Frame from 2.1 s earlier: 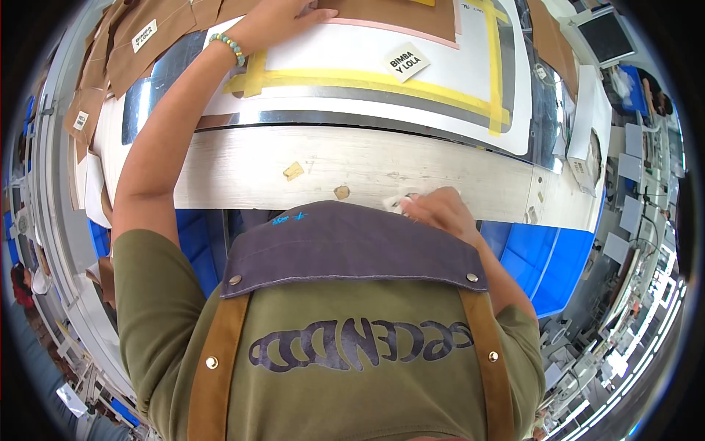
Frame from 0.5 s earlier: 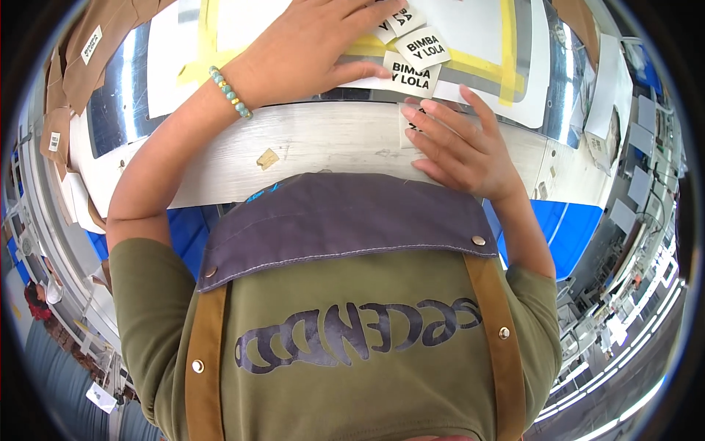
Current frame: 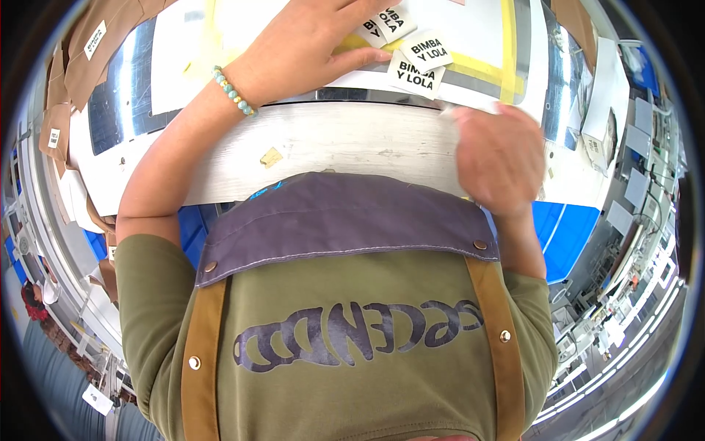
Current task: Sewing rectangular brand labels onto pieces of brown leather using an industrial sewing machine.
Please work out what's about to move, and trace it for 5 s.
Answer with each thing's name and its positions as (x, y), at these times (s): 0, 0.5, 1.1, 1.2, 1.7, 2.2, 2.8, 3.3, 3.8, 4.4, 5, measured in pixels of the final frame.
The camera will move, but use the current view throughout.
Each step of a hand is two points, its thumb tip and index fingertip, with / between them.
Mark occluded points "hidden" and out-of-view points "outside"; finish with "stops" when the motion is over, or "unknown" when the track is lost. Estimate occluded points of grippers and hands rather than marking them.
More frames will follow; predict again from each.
white brand label: (427, 51) (425, 49) (392, 11) (387, 4) (393, 6) stops
bunch of white brand labels: (403, 53) (397, 49) (376, 22) stops
brown leather piece: (575, 29) (575, 29) (575, 29) (575, 29) (575, 29) (575, 29) (575, 29) outside outside outside outside
brown leather piece: hidden hidden hidden hidden outside outside hidden hidden (95, 30) stops
brown leather piece: (96, 41) (96, 41) (96, 41) (96, 41) (96, 41) (96, 41) (96, 41) hidden (76, 104) (79, 113) (79, 113)
left hand: (377, 59)/(393, 2) (361, 50)/(372, 2) (364, 51)/outside (367, 46)/outside (338, 24)/outside outside outside outside (143, 13)/(122, 7) outside outside
right hand: (461, 126)/(454, 113) (426, 96)/(437, 61) (426, 44)/(424, 18) (405, 54)/(414, 26) (589, 323)/(658, 251) unknown

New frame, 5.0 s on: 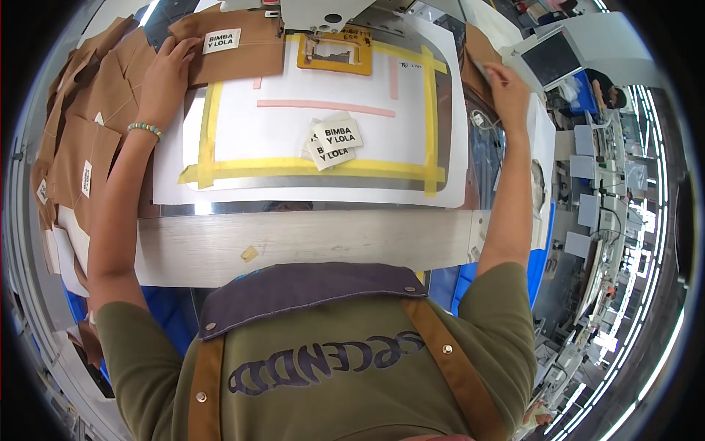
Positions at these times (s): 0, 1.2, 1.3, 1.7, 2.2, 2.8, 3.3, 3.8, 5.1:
brown leather piece: (226, 46) (211, 57) stops
brown leather piece: (480, 61) (397, 64) (374, 63) (339, 77) (327, 72) stops
left hand: (189, 56)/(193, 38) (182, 86)/(187, 53) (222, 104)/(230, 65) (281, 136)/(297, 92) (264, 136)/(273, 92) (267, 139)/(281, 90) unknown
right hand: (494, 72)/(491, 65) (345, 108)/(331, 101) (323, 109)/(309, 102) (375, 111)/(361, 94) (366, 124)/(369, 81) (379, 139)/(382, 98) (376, 142)/(378, 100) (379, 140)/(383, 99) (389, 93)/(388, 62)

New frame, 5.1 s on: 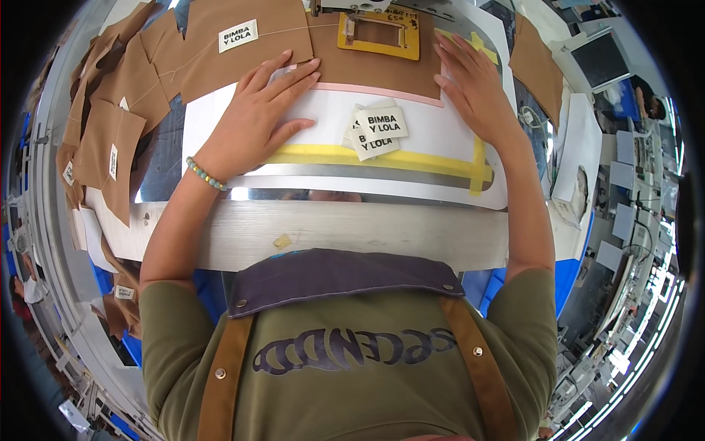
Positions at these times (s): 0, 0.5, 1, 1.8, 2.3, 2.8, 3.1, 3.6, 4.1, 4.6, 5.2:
white brand label: (383, 123) (383, 123) (383, 123) (383, 123) (383, 122) (388, 25) (371, 38) (372, 36) (372, 37) (372, 36) (374, 32)
left hand: (303, 121)/(315, 75) (302, 120)/(312, 77) (301, 119)/(313, 77) (298, 120)/(310, 76) (301, 119)/(310, 77) (328, 122)/(353, 82) (350, 99)/(370, 55) (353, 87)/(363, 38) (350, 76)/(363, 40) (339, 114)/(362, 86) (323, 114)/(341, 88)
right hand: (437, 81)/(437, 47) (439, 70)/(433, 37) (428, 85)/(431, 40) (429, 87)/(433, 43) (406, 138)/(396, 112) (412, 49)/(412, 47) (394, 58)/(391, 48) (388, 79)/(391, 49) (395, 61)/(398, 42) (400, 53)/(370, 45) (399, 51)/(370, 41)

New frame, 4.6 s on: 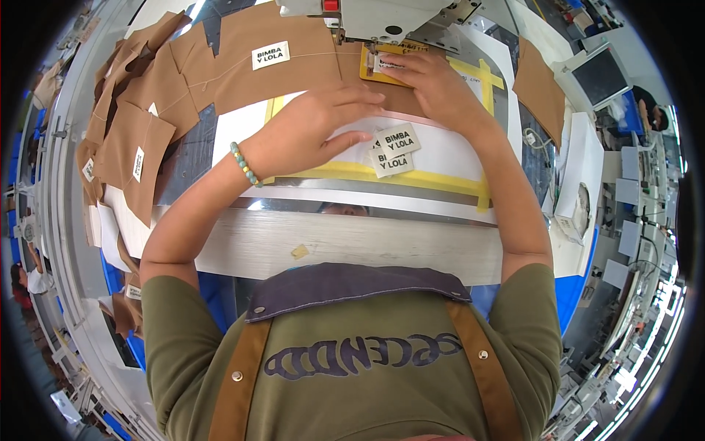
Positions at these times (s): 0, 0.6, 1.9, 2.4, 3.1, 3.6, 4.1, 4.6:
white brand label: (389, 64) (391, 61) (372, 59) (358, 59) (355, 50) (362, 52) (362, 52) (336, 83)
brown leather piece: (271, 56) (271, 56) (271, 56) (271, 56) (271, 56) (271, 56) (254, 51) (248, 80)
brown leather piece: (386, 88) (386, 88) (386, 88) (386, 88) (386, 88) (386, 88) (368, 79) (344, 95)
left hand: (358, 136)/(380, 111) (344, 136)/(360, 113) (351, 93)/(365, 60) (348, 86)/(357, 66) (353, 71)/(363, 56) (321, 73)/(324, 41) (334, 82)/(332, 47) (309, 108)/(297, 105)
right hand: (413, 80)/(386, 71) (412, 78)/(386, 68) (498, 69)/(496, 59) (492, 64)/(489, 55) (491, 68)/(490, 60) (466, 77)/(461, 66) (440, 121)/(437, 106) (471, 116)/(467, 108)

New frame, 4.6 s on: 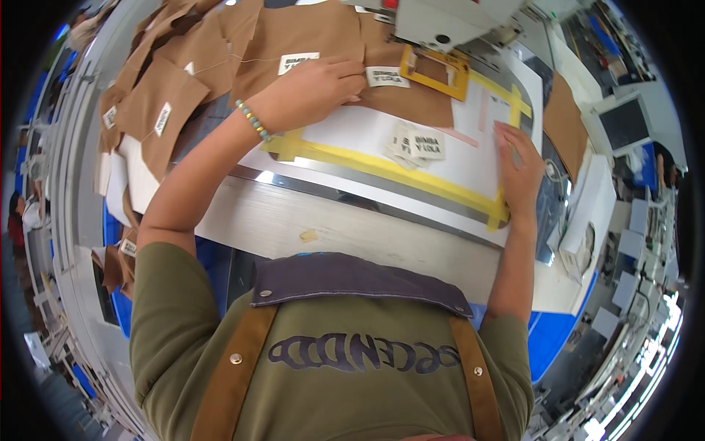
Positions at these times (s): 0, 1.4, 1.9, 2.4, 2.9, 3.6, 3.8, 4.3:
white brand label: (387, 77) (309, 77) (309, 77) (309, 77) (316, 73) (300, 44) stops
bunch of white brand labels: (414, 146) (414, 146) (414, 146) (414, 146) (414, 146) (414, 146) (414, 146) (435, 172)
brown leather piece: (298, 57) (199, 92) stops
brown leather piece: (397, 86) (313, 78) (313, 78) (313, 78) (317, 79) (303, 46) stops
brown leather piece: (207, 57) (207, 57) (182, 117) (151, 199) (145, 192) stops
brown leather piece: (161, 118) (161, 118) (177, 220) hidden hidden hidden hidden hidden
bunch of labelled brown leather pieces: (143, 57) (125, 137) (117, 195) (139, 248) (121, 254) stops
left hand: (350, 98)/(340, 93) (131, 138)/(125, 143) (144, 144)/(125, 155) (108, 230)/(103, 236) (300, 106)/(300, 67) (289, 69)/(301, 37) (343, 130)/(369, 97) (397, 192)/(430, 160)
right hand: (500, 140)/(498, 131) (496, 148)/(491, 137) (494, 149)/(489, 135) (488, 146)/(484, 131) (458, 173)/(456, 153) (557, 143)/(561, 136) (560, 143)/(562, 141) (554, 137)/(555, 140)

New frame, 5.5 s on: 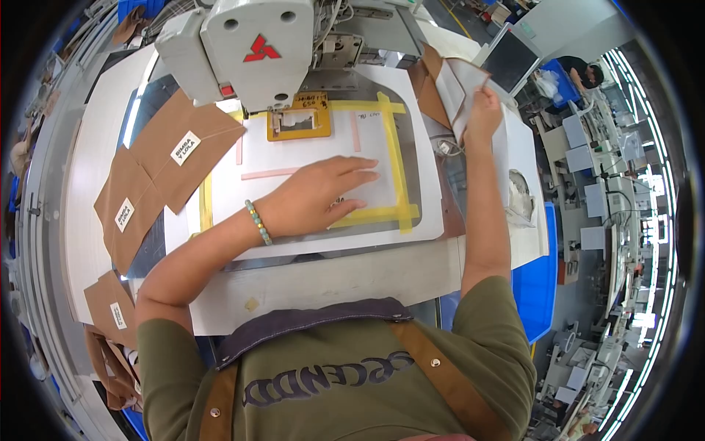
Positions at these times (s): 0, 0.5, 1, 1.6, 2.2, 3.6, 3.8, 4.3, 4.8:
bunch of white brand labels: (336, 202) (320, 205) stops
brown leather piece: (432, 88) (429, 90) (427, 88) (367, 101) (364, 120) (284, 149) stops
brown leather piece: (460, 88) (451, 98) (473, 67) (434, 94) stops
left hand: (353, 205)/(372, 175) (398, 158)/(411, 131) (398, 141)/(401, 116) (350, 147)/(354, 134) (331, 168)/(335, 162) (251, 204)/(247, 168) (249, 202)/(244, 164) (250, 207)/(253, 171) (248, 205)/(250, 170)
right hand: (465, 88)/(466, 83) (428, 96)/(426, 91) (504, 66)/(502, 63) (387, 147)/(379, 139) (417, 143)/(401, 124) (352, 188)/(345, 148) (353, 185)/(346, 143) (352, 191)/(341, 156) (352, 190)/(343, 155)

